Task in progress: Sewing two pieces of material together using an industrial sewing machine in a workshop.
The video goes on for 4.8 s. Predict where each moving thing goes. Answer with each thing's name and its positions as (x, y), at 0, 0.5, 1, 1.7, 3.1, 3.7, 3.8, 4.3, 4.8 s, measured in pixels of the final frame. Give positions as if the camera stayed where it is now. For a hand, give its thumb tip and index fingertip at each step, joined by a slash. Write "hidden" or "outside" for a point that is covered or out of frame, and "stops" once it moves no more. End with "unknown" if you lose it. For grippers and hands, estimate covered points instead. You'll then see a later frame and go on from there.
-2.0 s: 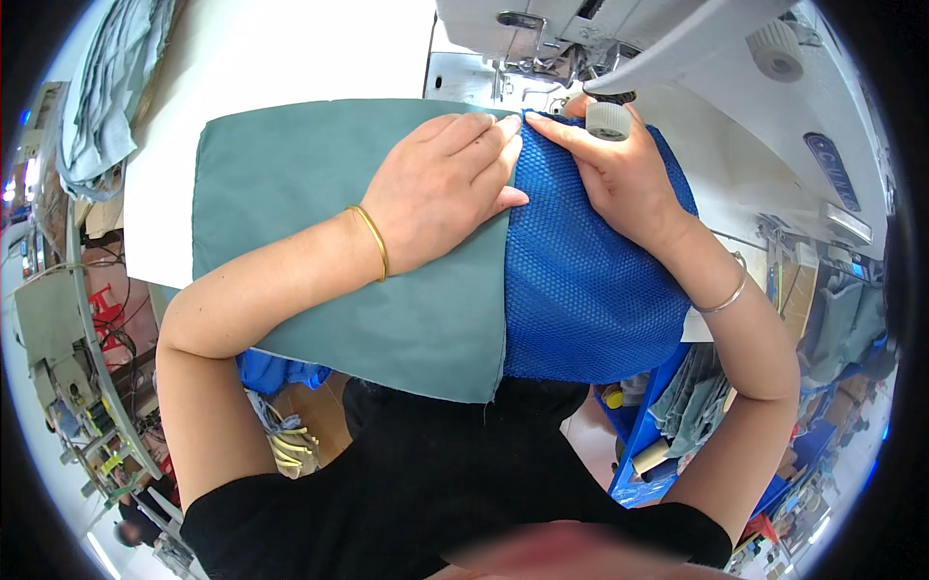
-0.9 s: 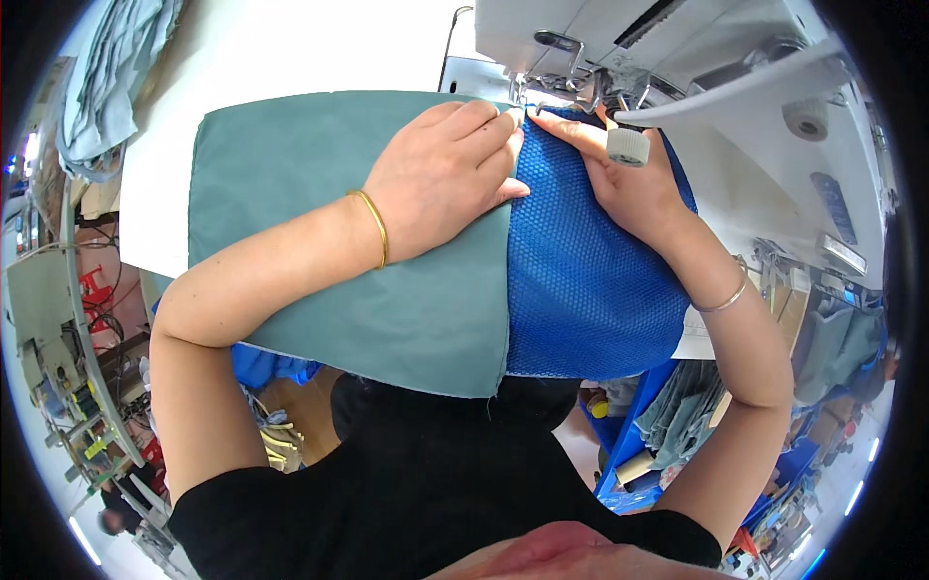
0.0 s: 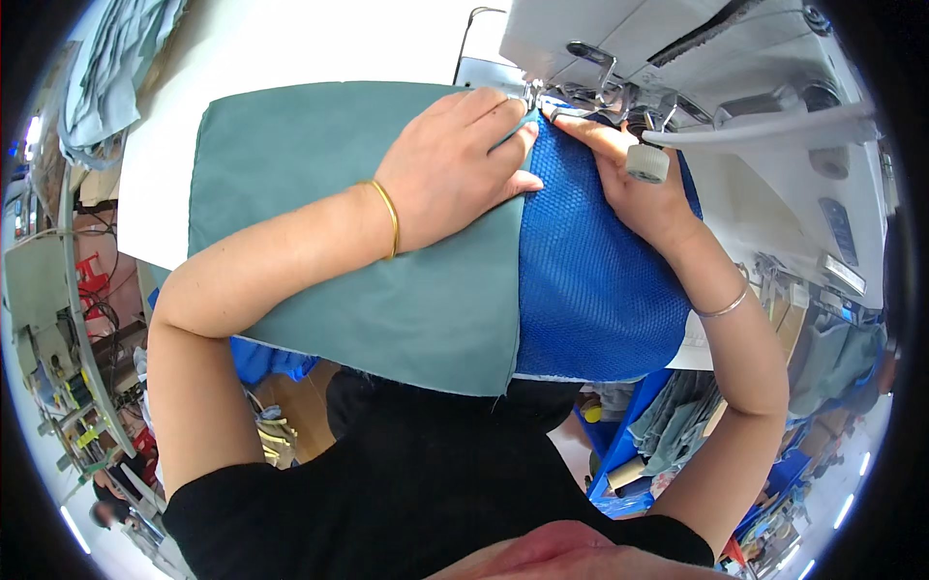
grey-green fabric panel: (353, 232) (355, 230) (360, 225) (249, 299) (267, 288) (319, 215) (319, 214) (324, 222) (303, 254)
blue mesh panel with green backing: (602, 257) (606, 252) (609, 251) (598, 268) (609, 263) (608, 268) (614, 271) (598, 280) (598, 279)
left hand: (521, 189)/(532, 134) (522, 186)/(530, 133) (521, 200)/(532, 128) (391, 288)/(444, 274) (411, 293)/(451, 293) (440, 325)/(477, 309) (444, 331)/(483, 318) (438, 343)/(466, 329) (427, 330)/(469, 343)
right hand: (593, 154)/(596, 160) (598, 152)/(594, 153) (590, 135)/(568, 116) (509, 346)/(510, 329) (533, 346)/(536, 342) (547, 345)/(547, 336) (554, 352)/(554, 343) (499, 357)/(498, 338) (495, 353)/(493, 339)

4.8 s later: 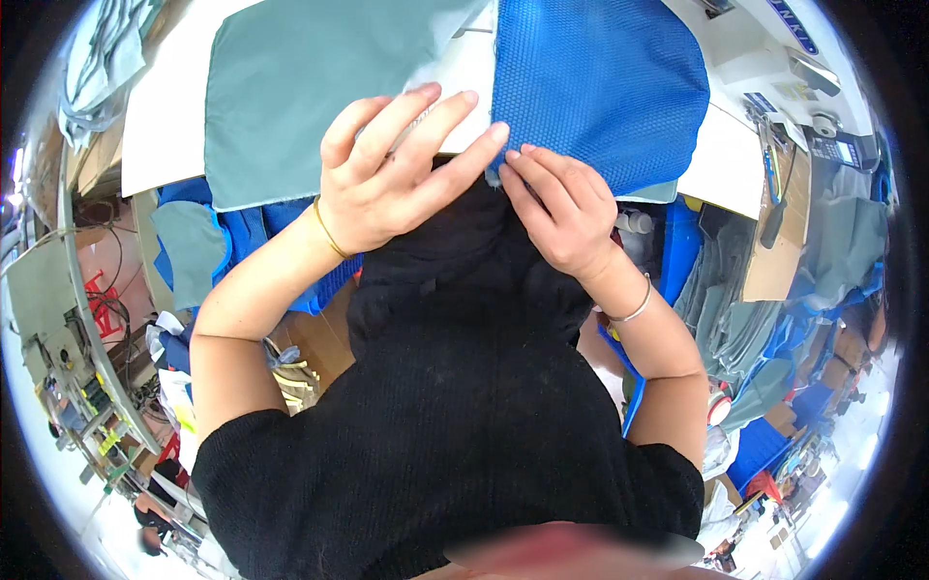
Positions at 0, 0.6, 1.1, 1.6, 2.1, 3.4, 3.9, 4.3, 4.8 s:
grey-green fabric panel: (322, 80) (355, 60) (352, 48) (352, 41) (354, 38) (341, 79) (347, 71) (366, 74) (368, 76)
blue mesh panel with green backing: (598, 87) (604, 76) (616, 67) (616, 67) (616, 67) (601, 81) (603, 82) (606, 89) (609, 90)
left hand: (446, 150)/(490, 145) (425, 135)/(459, 95) (417, 139)/(452, 91) (419, 120)/(452, 81) (440, 107)/(458, 87) (479, 148)/(489, 134) (472, 157)/(482, 137) (472, 193)/(487, 176) (484, 192)/(497, 176)
right hand: (517, 193)/(513, 173) (511, 193)/(513, 167) (503, 100)/(464, 59) (481, 96)/(434, 58) (481, 87)/(457, 51) (523, 184)/(516, 172) stops

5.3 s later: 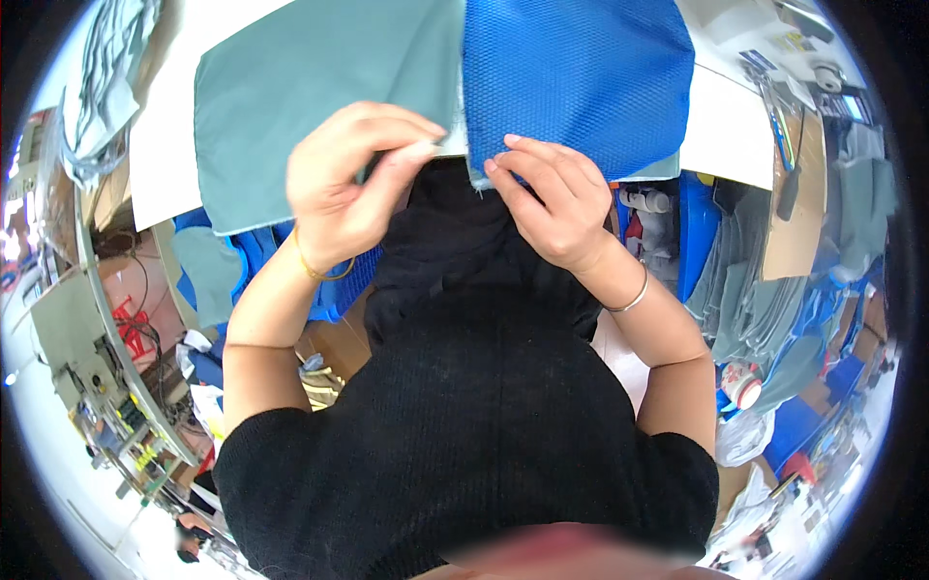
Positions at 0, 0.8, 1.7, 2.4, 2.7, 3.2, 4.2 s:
grey-green fabric panel: (331, 90) (340, 91) (335, 99) (335, 91) (335, 91) (339, 90) (325, 40)
blue mesh panel with green backing: (576, 72) (580, 79) (579, 60) (578, 50) (579, 46) (573, 38) (566, 0)
left hand: (423, 148)/(425, 142) (439, 189)/(451, 169) (466, 194)/(478, 176) (491, 111)/(494, 59) (491, 119)/(494, 66) (491, 127)/(498, 68) (489, 53)/(487, 12)
right hand: (502, 182)/(498, 169) (501, 183)/(498, 170) (506, 187)/(498, 165) (504, 199)/(502, 184) (503, 199)/(497, 183) (504, 201)/(501, 185) (504, 111)/(489, 98)

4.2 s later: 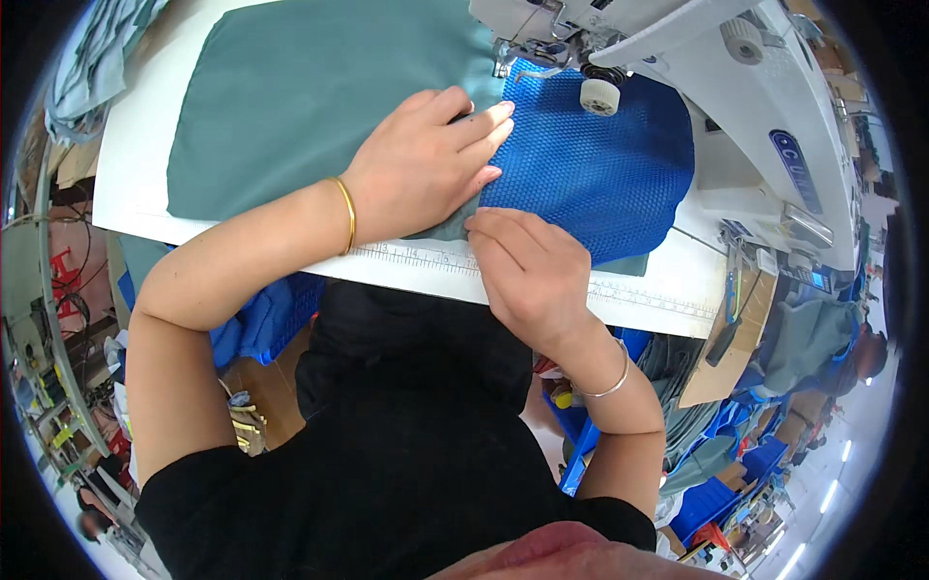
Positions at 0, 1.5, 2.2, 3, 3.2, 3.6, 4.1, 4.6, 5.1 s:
grey-green fabric panel: (331, 109) (350, 112) (328, 94) (339, 50) (339, 40) (343, 35) (338, 31) (334, 21) (293, 2)
blue mesh panel with green backing: (588, 162) (593, 166) (589, 148) (591, 117) (598, 108) (615, 110) (616, 92) (622, 90) (625, 96)
left hand: (488, 174)/(502, 130) (437, 205)/(467, 186) (437, 210)/(469, 192) (465, 122)/(485, 111) (474, 116)/(493, 104) (470, 123)/(491, 111) (476, 127)/(491, 103) (476, 120)/(485, 78) (461, 22)/(459, 6)
right hand: (485, 248)/(475, 233) (482, 240)/(486, 205) (494, 234)/(486, 206) (503, 150)/(507, 129) (506, 141)/(509, 119) (511, 146)/(510, 124) (509, 128)/(512, 106) (504, 151)/(512, 116) outside/(580, 552)

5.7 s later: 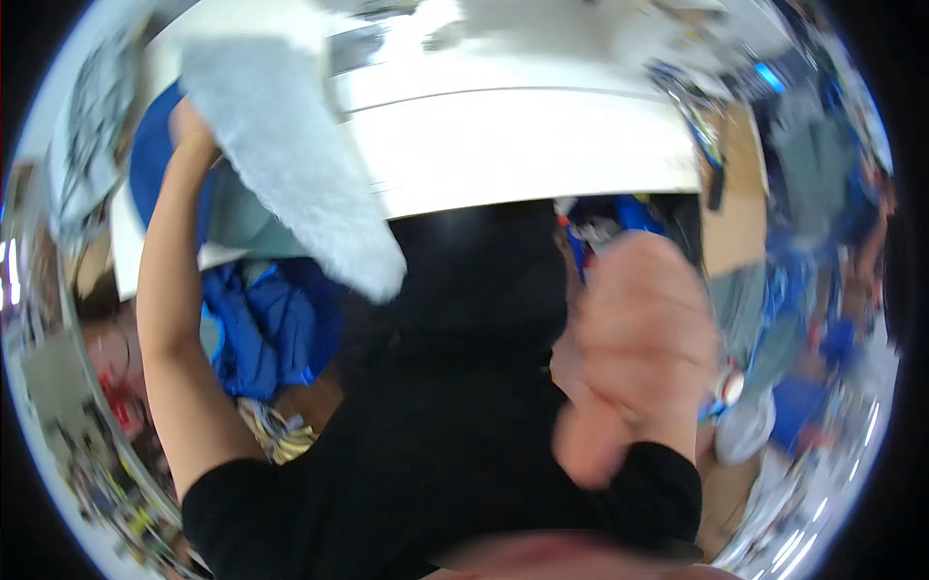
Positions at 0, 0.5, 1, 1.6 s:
grey-green fabric panel: (276, 159) (228, 106) (235, 114) (208, 150)
blue mesh panel with green backing: (157, 152) (127, 233) (132, 260) (124, 267)
small grey-green fabric piece: hidden (751, 290) (790, 275) (382, 182)
left hand: (236, 93)/(221, 102) (173, 134)/(159, 123) (193, 158)/(179, 141) (299, 176)/(294, 150)
right hand: (527, 418)/(587, 370) (754, 296)/(754, 303) (798, 282)/(794, 289) (412, 230)/(419, 195)

